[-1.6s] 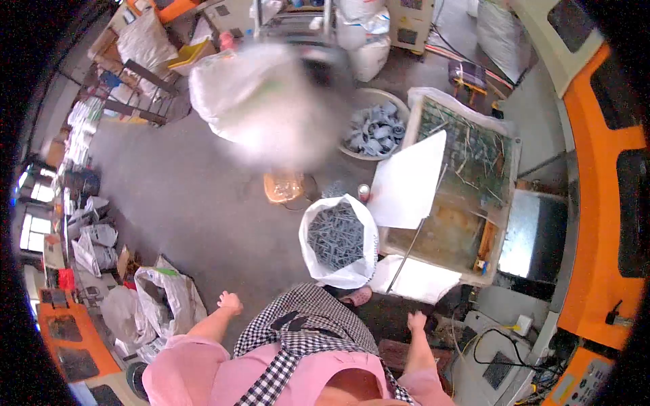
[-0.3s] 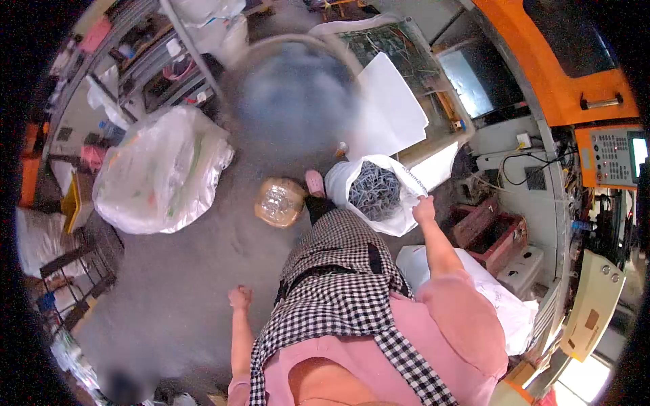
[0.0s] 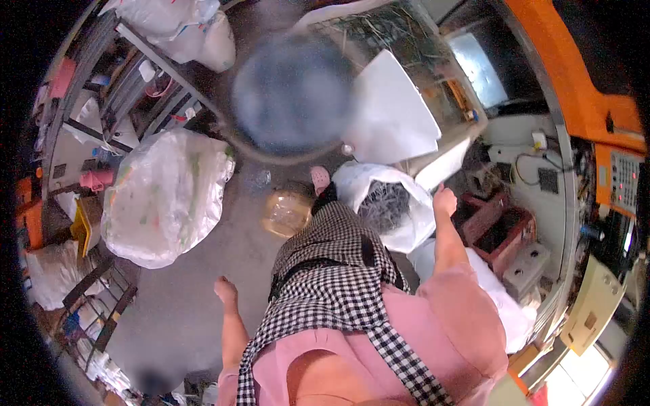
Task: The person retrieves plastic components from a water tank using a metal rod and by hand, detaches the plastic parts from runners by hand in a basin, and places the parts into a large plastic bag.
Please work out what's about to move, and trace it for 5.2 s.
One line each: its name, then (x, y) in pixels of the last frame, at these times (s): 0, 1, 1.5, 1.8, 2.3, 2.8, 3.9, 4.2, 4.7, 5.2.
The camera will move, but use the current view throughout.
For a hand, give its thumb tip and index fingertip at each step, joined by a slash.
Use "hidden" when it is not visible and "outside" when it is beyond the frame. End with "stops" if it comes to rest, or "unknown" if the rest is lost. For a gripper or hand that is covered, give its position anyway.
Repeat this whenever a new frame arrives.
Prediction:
left hand: (226, 280)/(227, 281) (232, 125)/(229, 122) (272, 106)/(270, 98) (274, 91)/(269, 78) (255, 77)/(254, 80) (256, 80)/(256, 83) (273, 88)/(269, 84) (268, 84)/(268, 84) (261, 78)/(263, 87) (271, 82)/(271, 85)
right hand: (440, 185)/(441, 195) (310, 116)/(312, 106) (308, 91)/(302, 84) (289, 73)/(298, 68) (307, 104)/(307, 86) (312, 82)/(315, 78) (271, 77)/(277, 76) (277, 75)/(275, 80) (285, 85)/(285, 80) (272, 80)/(269, 83)

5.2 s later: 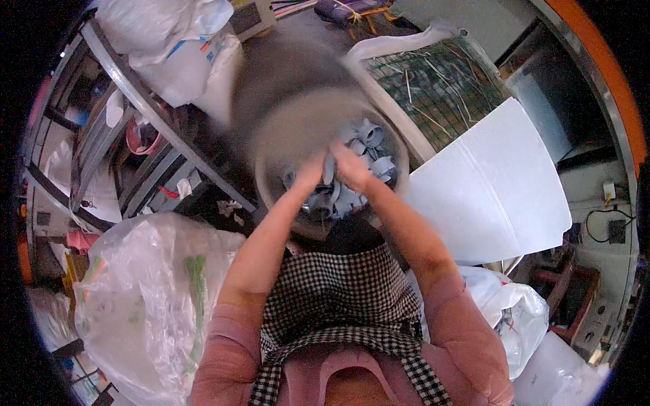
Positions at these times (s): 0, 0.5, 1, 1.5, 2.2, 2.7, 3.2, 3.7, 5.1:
bunch of grey plastic parts: (327, 165) (327, 171) (300, 123) (266, 131) (315, 164) (321, 165) (320, 165) (291, 148) (327, 154)
grey plastic runner: hidden hidden (441, 116) (533, 107) hidden hidden hidden hidden hidden
left hand: (322, 146)/(320, 150) (329, 154)/(338, 155) (283, 128)/(291, 146) (277, 134)/(281, 142) (321, 158)/(317, 161) (324, 150)/(327, 156) (322, 149)/(323, 151) (320, 159)/(304, 146) (337, 173)/(339, 160)
right hand: (334, 141)/(324, 147) (337, 148)/(327, 155) (433, 138)/(436, 119) (554, 118)/(566, 114) (372, 167)/(377, 166) (351, 145)/(346, 152) (334, 154)/(333, 157) (338, 151)/(349, 130) (356, 167)/(373, 149)

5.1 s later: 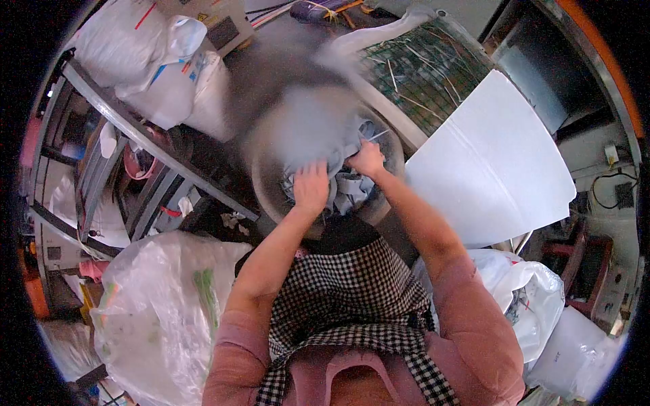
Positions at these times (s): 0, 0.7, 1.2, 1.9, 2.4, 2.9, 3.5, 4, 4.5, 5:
bunch of grey plastic parts: (310, 154) (310, 155) (320, 159) (317, 165) (278, 191) (183, 221) (127, 331) hidden hidden hidden
left hand: (323, 172)/(322, 159) (322, 182)/(320, 160) (328, 185)/(328, 164) (330, 168)/(315, 153) (291, 190)/(284, 160) (215, 245)/(200, 218) (116, 318)/(108, 327) (322, 178)/(330, 170) (321, 164)/(326, 155) (297, 148)/(288, 144)
right hand: (344, 162)/(359, 142) (338, 136)/(349, 129) (329, 145)/(332, 136) (347, 133)/(347, 131) (297, 154)/(283, 138) (209, 221)/(186, 208) (345, 151)/(341, 140) (345, 184)/(337, 163) (357, 166)/(342, 155) (342, 148)/(335, 145)

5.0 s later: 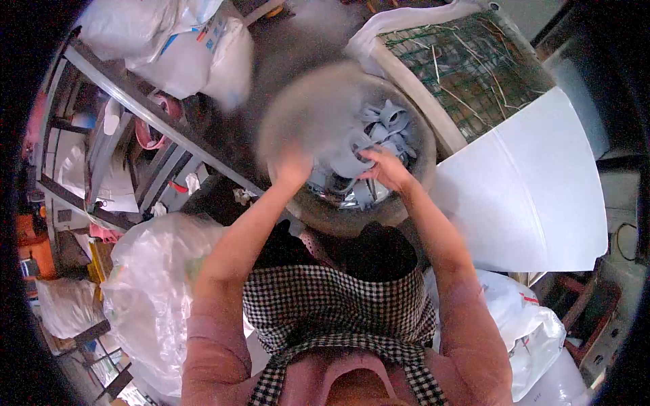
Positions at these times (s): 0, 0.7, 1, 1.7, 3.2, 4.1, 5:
bunch of grey plastic parts: (330, 154) (333, 163) (305, 156) (260, 151) (301, 177) (317, 168) (318, 172)
left hand: (311, 145)/(300, 139) (332, 178)/(325, 161) (306, 167)/(301, 158) (273, 155)/(267, 154) (293, 148)/(305, 147) (348, 186)/(332, 176) (340, 197)/(331, 184)
right hand: (365, 152)/(358, 145) (375, 157)/(372, 145) (375, 139)/(372, 137) (352, 181)/(362, 169) (308, 192)/(291, 163) (297, 161)/(308, 126) (377, 133)/(384, 118)

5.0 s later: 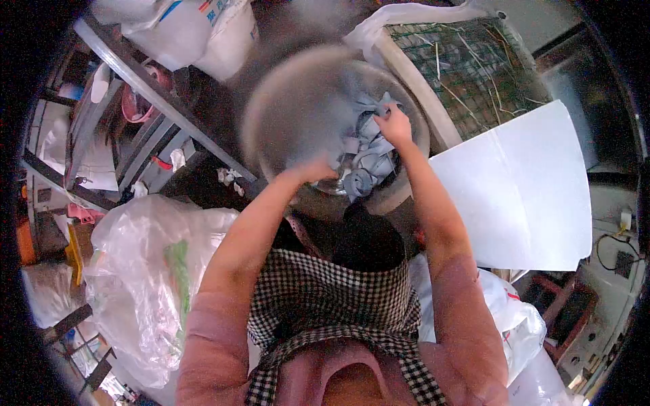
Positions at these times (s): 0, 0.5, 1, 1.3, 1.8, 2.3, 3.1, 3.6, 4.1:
bunch of grey plastic parts: (317, 154) (305, 142) (274, 112) (158, 158) (95, 277) hidden hidden hidden hidden
bunch of grey plastic parts: hidden hidden hidden hidden hidden (342, 141) (318, 133) (339, 145) (345, 156)
left hand: (339, 182)/(329, 167) (322, 146)/(314, 142) (262, 110)/(263, 115) (152, 158)/(161, 155) (94, 271)/(91, 277) (310, 147)/(295, 158) (335, 152)/(327, 146) (357, 174)/(350, 160) (367, 182)/(354, 168)
right hand: (379, 120)/(386, 107) (376, 148)/(367, 145) (400, 145)/(405, 129) (398, 139)/(392, 137) (373, 135)/(363, 134) (370, 124)/(366, 130) (357, 138)/(365, 113) (352, 155)/(357, 133) (333, 141)/(350, 110)

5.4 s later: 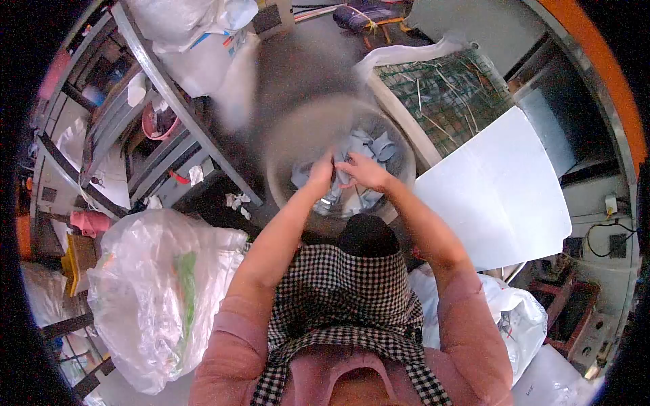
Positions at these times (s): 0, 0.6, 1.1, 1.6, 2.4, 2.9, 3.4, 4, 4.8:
bunch of grey plastic parts: (335, 167) (335, 161) (313, 174) (346, 183) hidden hidden hidden hidden hidden
grey plastic runner: hidden hidden (418, 122) (544, 125) hidden hidden hidden hidden hidden
grey plastic parts on a runner: hidden hidden hidden hidden hidden hidden hidden (325, 172) (348, 168)
left hand: (328, 145)/(340, 155) (347, 166)/(338, 161) (323, 155)/(328, 167) (367, 190)/(356, 196) (132, 213)/(120, 204) (323, 173)/(323, 165) (336, 166)/(331, 162) (297, 179)/(297, 170) (326, 177)/(328, 161)
right hand: (340, 165)/(346, 164) (348, 151)/(359, 147) (422, 139)/(424, 148) (539, 155)/(539, 162) (386, 156)/(390, 154) (365, 181)/(369, 182) (337, 170)/(341, 172) (345, 191)/(345, 176) (370, 164)/(353, 151)

